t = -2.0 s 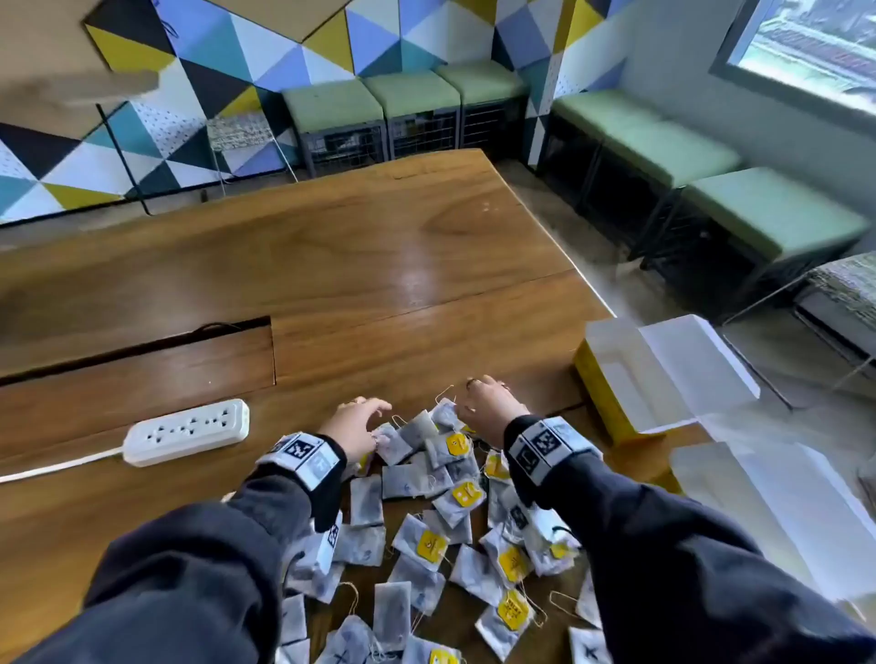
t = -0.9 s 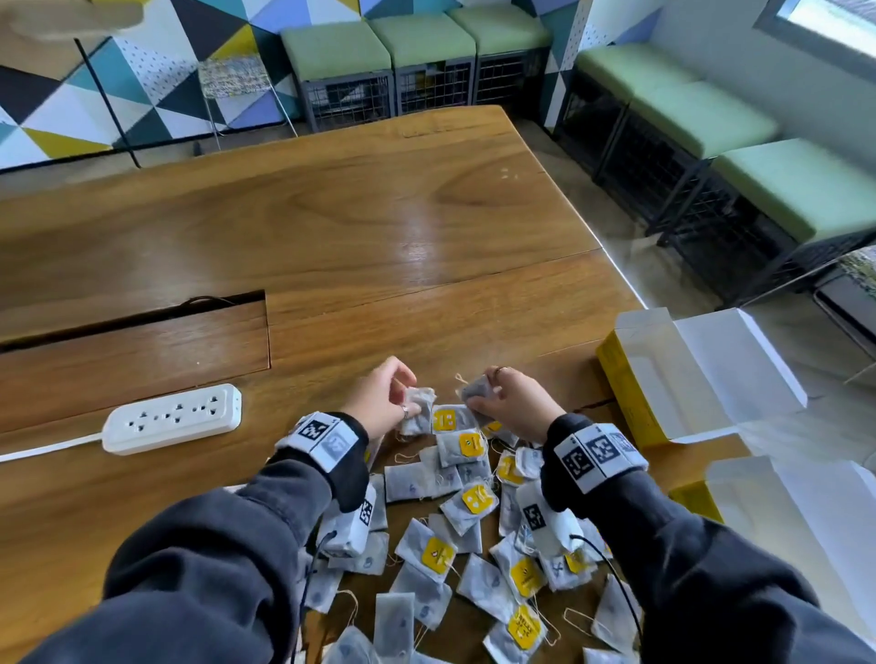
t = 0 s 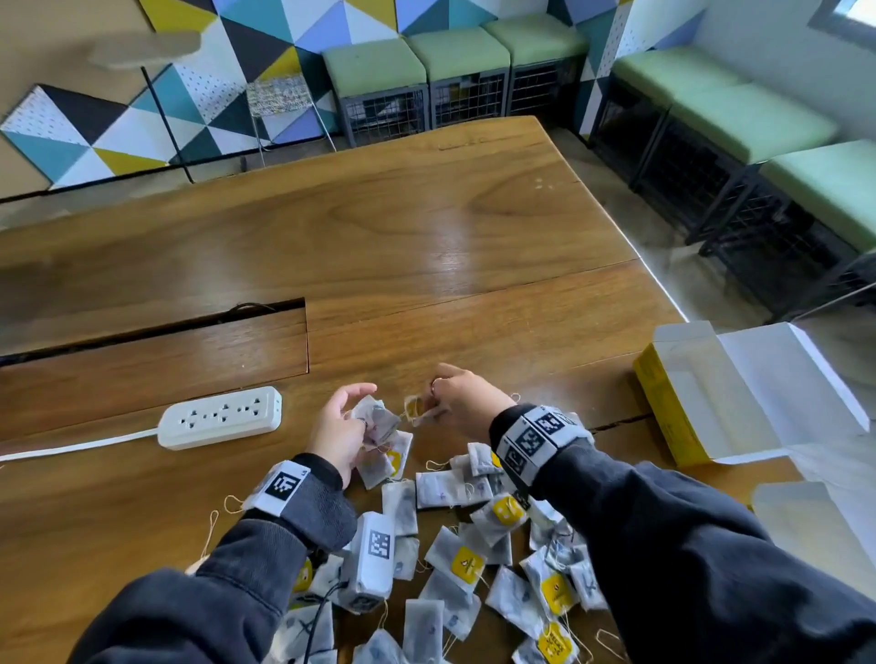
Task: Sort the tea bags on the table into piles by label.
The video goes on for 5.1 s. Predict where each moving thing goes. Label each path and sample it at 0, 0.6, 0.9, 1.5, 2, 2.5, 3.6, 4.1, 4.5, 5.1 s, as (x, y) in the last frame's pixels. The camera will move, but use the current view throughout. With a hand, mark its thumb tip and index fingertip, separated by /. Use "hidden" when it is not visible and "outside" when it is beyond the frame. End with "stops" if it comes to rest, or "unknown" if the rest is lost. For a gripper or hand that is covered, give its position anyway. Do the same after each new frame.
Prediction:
bunch of white tea bags: (375, 420) (411, 398) (401, 401) (429, 413) (449, 448) (403, 451) (320, 468) (306, 490) (302, 489) (272, 499)
white tea bag: (422, 408) (451, 413) (445, 414) hidden hidden hidden hidden hidden hidden hidden
tea bag with yellow tag: (447, 429) (481, 425) (504, 423) (494, 433) (476, 412) hidden hidden hidden hidden hidden
left hand: (360, 429)/(380, 391) (437, 421)/(428, 383) (428, 418)/(417, 377) (419, 403)/(427, 375) (444, 400)/(465, 393) (409, 430)/(419, 416) (321, 459)/(330, 421) (310, 467)/(322, 453) (319, 474)/(324, 458) (275, 482)/(287, 466)
right hand: (436, 417)/(429, 411) (467, 433)/(461, 434) (490, 442)/(481, 421) (492, 452)/(505, 452) (459, 421)/(477, 418) (411, 413)/(417, 438) (433, 487)/(446, 464) (390, 486)/(411, 459) (378, 473)/(389, 457) (376, 557)/(379, 530)

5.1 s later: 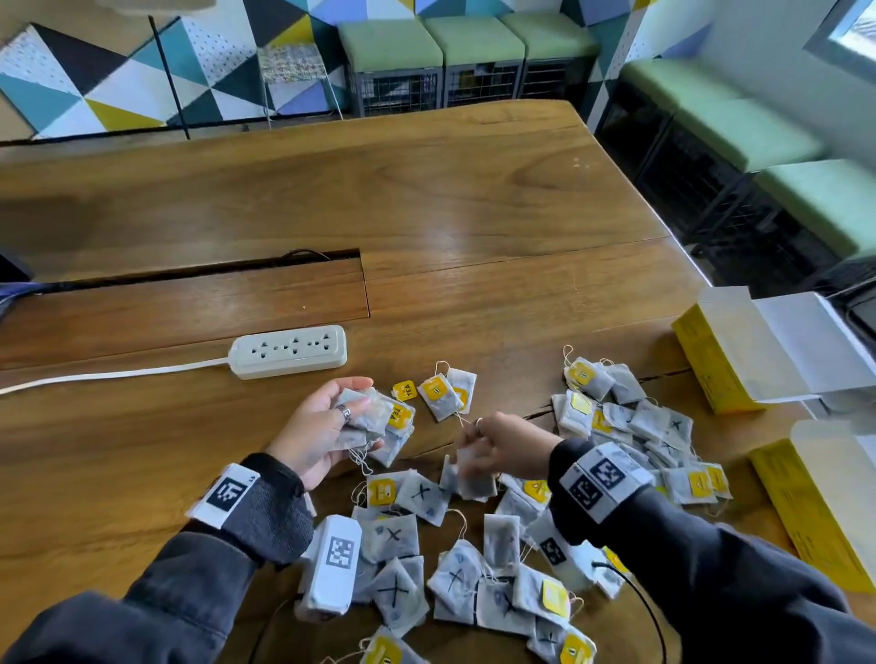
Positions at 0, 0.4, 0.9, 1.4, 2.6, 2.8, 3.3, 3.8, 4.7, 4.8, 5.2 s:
bunch of white tea bags: (364, 416) (349, 425) (343, 442) (349, 447) (428, 361) (471, 317) (497, 314) (468, 318) stops
small bunch of white tea bags: (472, 474) (462, 474) (459, 469) (465, 466) (594, 350) (616, 319) (616, 314) (628, 313) stops
white tea bag with string: hidden hidden hidden hidden hidden hidden (582, 383) (584, 394) (484, 363) (492, 368) (509, 363)
white tea bag with yellow tag: hidden hidden hidden hidden hidden hidden (620, 387) (620, 399) (569, 365) (574, 340) (594, 404)
left hand: (366, 401)/(377, 388) (354, 411)/(364, 399) (330, 412)/(358, 407) (338, 430)/(366, 413) (435, 365)/(441, 325) (483, 321)/(479, 287) (503, 300)/(515, 271) (586, 386)/(578, 376) (486, 309)/(523, 334) (502, 323)/(531, 345) (541, 366)/(552, 356)
right hand: (459, 474)/(456, 454) (461, 498)/(465, 450) (453, 456)/(449, 461) (452, 476)/(446, 458) (582, 341)/(590, 326) (610, 323)/(618, 306) (625, 334)/(619, 327) (614, 406)/(632, 391) (574, 358)/(583, 359) (584, 344)/(593, 344) (574, 407)/(578, 408)

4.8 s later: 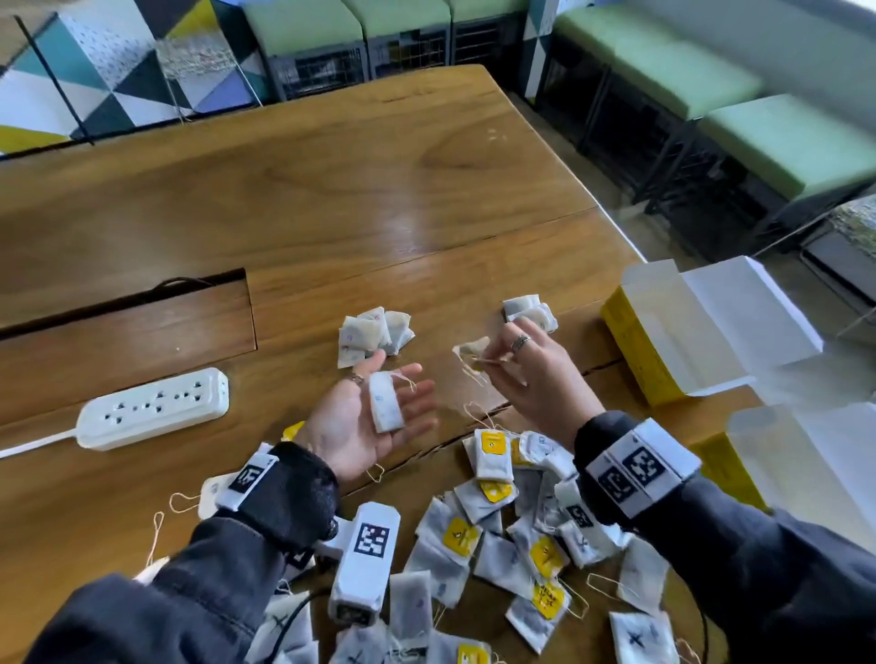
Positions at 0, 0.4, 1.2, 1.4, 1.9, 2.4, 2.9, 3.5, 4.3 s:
white tea bag with string: (385, 401) (402, 393) (403, 405) (415, 413) (401, 411) (471, 355) (481, 345) (495, 332) (495, 332)
white tea bag with yellow tag: (474, 356) (493, 436) (487, 416) (452, 449) (552, 334) (540, 290) (463, 314) (413, 344) (413, 344)
tea bag with yellow tag: hidden hidden hidden hidden hidden hidden hidden (348, 436) (287, 425)
white tea bag with string: hidden hidden hidden hidden hidden hidden hidden (367, 420) (387, 404)
left hand: (384, 348)/(426, 368) (438, 393)/(448, 380) (422, 439)/(435, 366) (425, 415)/(450, 389) (408, 399)/(432, 382) (473, 353)/(464, 329) (426, 374)/(434, 345) (345, 438)/(340, 399) (270, 380)/(321, 375)
right hand: (483, 360)/(494, 358) (470, 443)/(473, 446) (486, 416)/(487, 415) (438, 446)/(444, 435) (547, 324)/(563, 322) (544, 277)/(557, 279) (464, 309)/(477, 301) (358, 419)/(362, 400) (399, 413)/(387, 420)

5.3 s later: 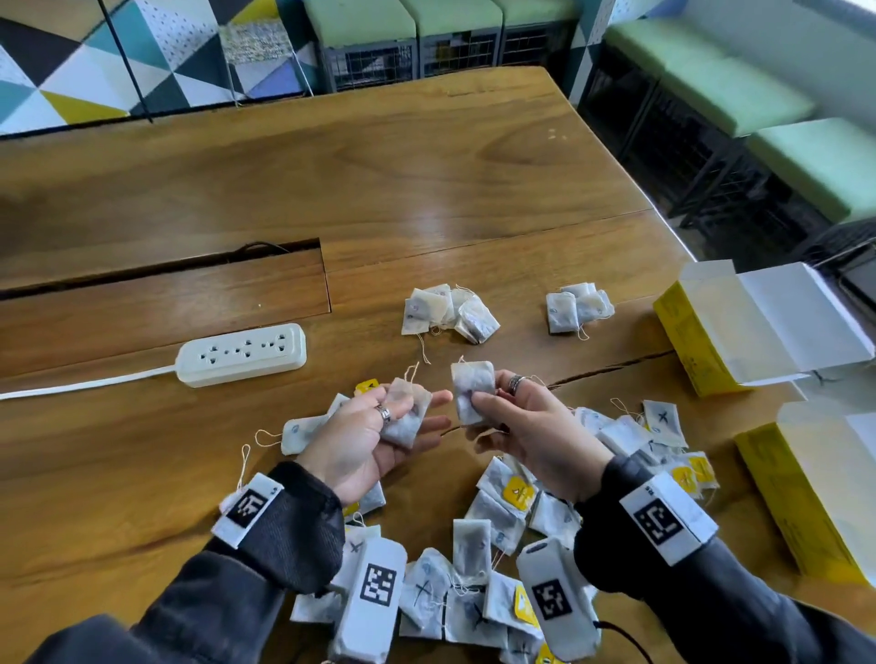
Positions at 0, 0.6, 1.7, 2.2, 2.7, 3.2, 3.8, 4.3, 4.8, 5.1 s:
tea bag with yellow tag: (405, 412) (409, 419) (561, 322) stops
white tea bag with string: (474, 392) (426, 401) (418, 339) stops
white tea bag with blue dot: (304, 435) (304, 435) (304, 435) (311, 444) (281, 426) (280, 431) hidden hidden hidden hidden
X-marked tea bags with TEA tags: hidden (347, 420) (347, 420) (339, 432) (344, 438) (337, 427) (242, 435) (168, 441) (184, 436) (242, 429)
X-marked tea bag: (244, 514) (244, 514) (244, 514) (244, 514) (244, 514) (244, 514) (244, 514) (240, 521) (292, 450) (369, 418)
left hand: (414, 397)/(432, 391) (399, 386)/(427, 374) (330, 345)/(348, 323) (301, 451)/(313, 428) (278, 427)/(283, 395) (271, 405)/(305, 410) (311, 449)/(318, 416) (182, 425)/(183, 387) (200, 430)/(195, 378) (252, 438)/(259, 377)
right hand: (470, 396)/(457, 386) (411, 419)/(409, 419) (452, 379)/(441, 372) (337, 427)/(343, 393) (351, 435)/(366, 420) (341, 424)/(365, 405) (307, 419)/(306, 415) (239, 538)/(250, 484) (266, 482)/(282, 449) (349, 444)/(363, 410)

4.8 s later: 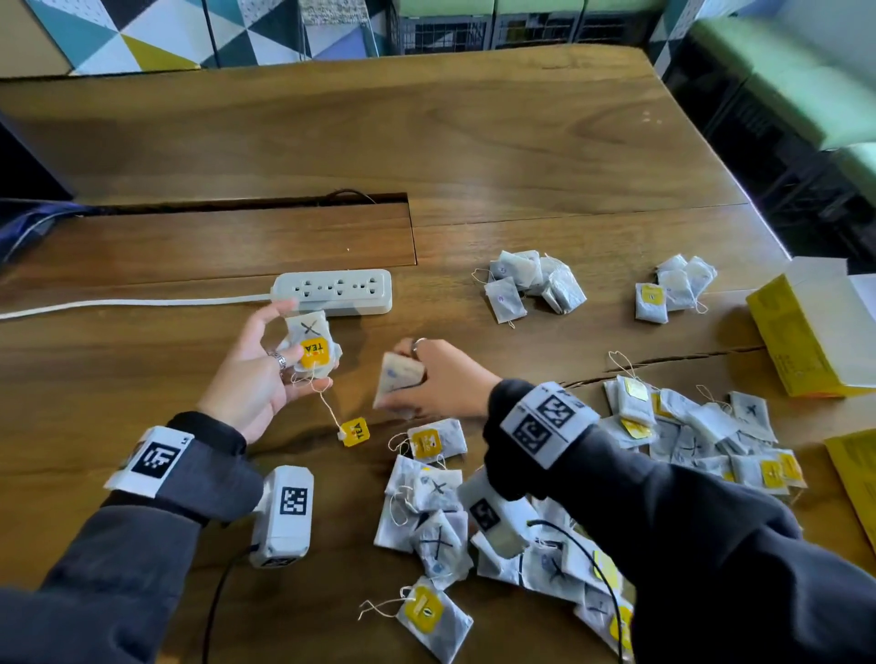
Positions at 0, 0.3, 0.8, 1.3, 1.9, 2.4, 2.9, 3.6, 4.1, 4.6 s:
X-marked tea bags with TEA tags: (312, 346) (365, 347) (396, 337) (377, 377) (400, 392) (428, 383) (436, 364) (470, 337) (466, 331) (532, 303)
X-marked tea bag: (400, 379) (473, 361) (460, 418) hidden hidden (460, 382) (467, 376) (526, 371) (578, 357) (648, 324)
X-marked tea bag with yellow tag: (437, 441) (437, 441) (437, 441) (442, 449) (447, 430) (500, 403) (536, 388) (540, 407) (589, 398) (671, 387)
left hand: (304, 352)/(307, 301) (353, 366)/(365, 309) (384, 345)/(399, 296) (364, 379)/(397, 368) (401, 384)/(426, 391) (447, 382)/(449, 382) (444, 388)/(457, 368) (464, 345)/(490, 306) (479, 362)/(503, 293) (542, 327)/(561, 284)
right hand: (368, 407)/(387, 378) (447, 384)/(462, 354) (445, 422)/(459, 424) (448, 447)/(447, 438) (457, 443)/(452, 435) (481, 400)/(493, 406) (535, 351)/(520, 340) (522, 385)/(526, 358) (572, 369)/(586, 360) (642, 338)/(642, 334)

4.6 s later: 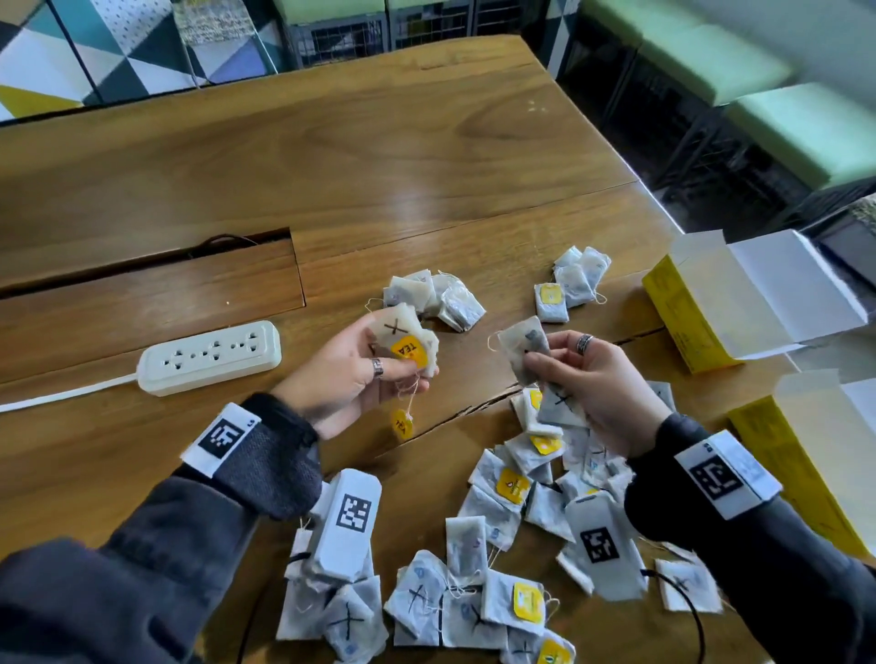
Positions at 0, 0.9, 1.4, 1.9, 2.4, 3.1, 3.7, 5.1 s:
X-marked tea bags with TEA tags: (405, 342) (546, 316) stops
X-marked tea bag: (524, 345) (579, 288) (580, 301) stops
X-marked tea bag with yellow tag: (560, 404) (589, 325) (600, 339) stops
X-marked tea bag: (344, 557) (344, 557) (344, 557) (344, 565) (355, 489) (373, 506) (291, 459) (295, 567)
bunch of X-marked tea bags: (418, 593) (418, 593) (418, 593) (427, 592) (393, 510) (394, 461) (442, 441) (358, 617)
left hand: (415, 370)/(429, 319) (483, 313)/(499, 291) (350, 460)/(387, 442) (350, 588)/(346, 553) (361, 483)/(360, 484) (384, 515)/(389, 469) (272, 382)/(352, 396) (314, 596)/(306, 603)
right hand: (523, 359)/(524, 353) (589, 306)/(590, 294) (531, 372)/(522, 359) (422, 622)/(411, 576) (397, 503)/(391, 496) (399, 449)/(407, 449) (449, 426)/(435, 413) (350, 633)/(348, 575)

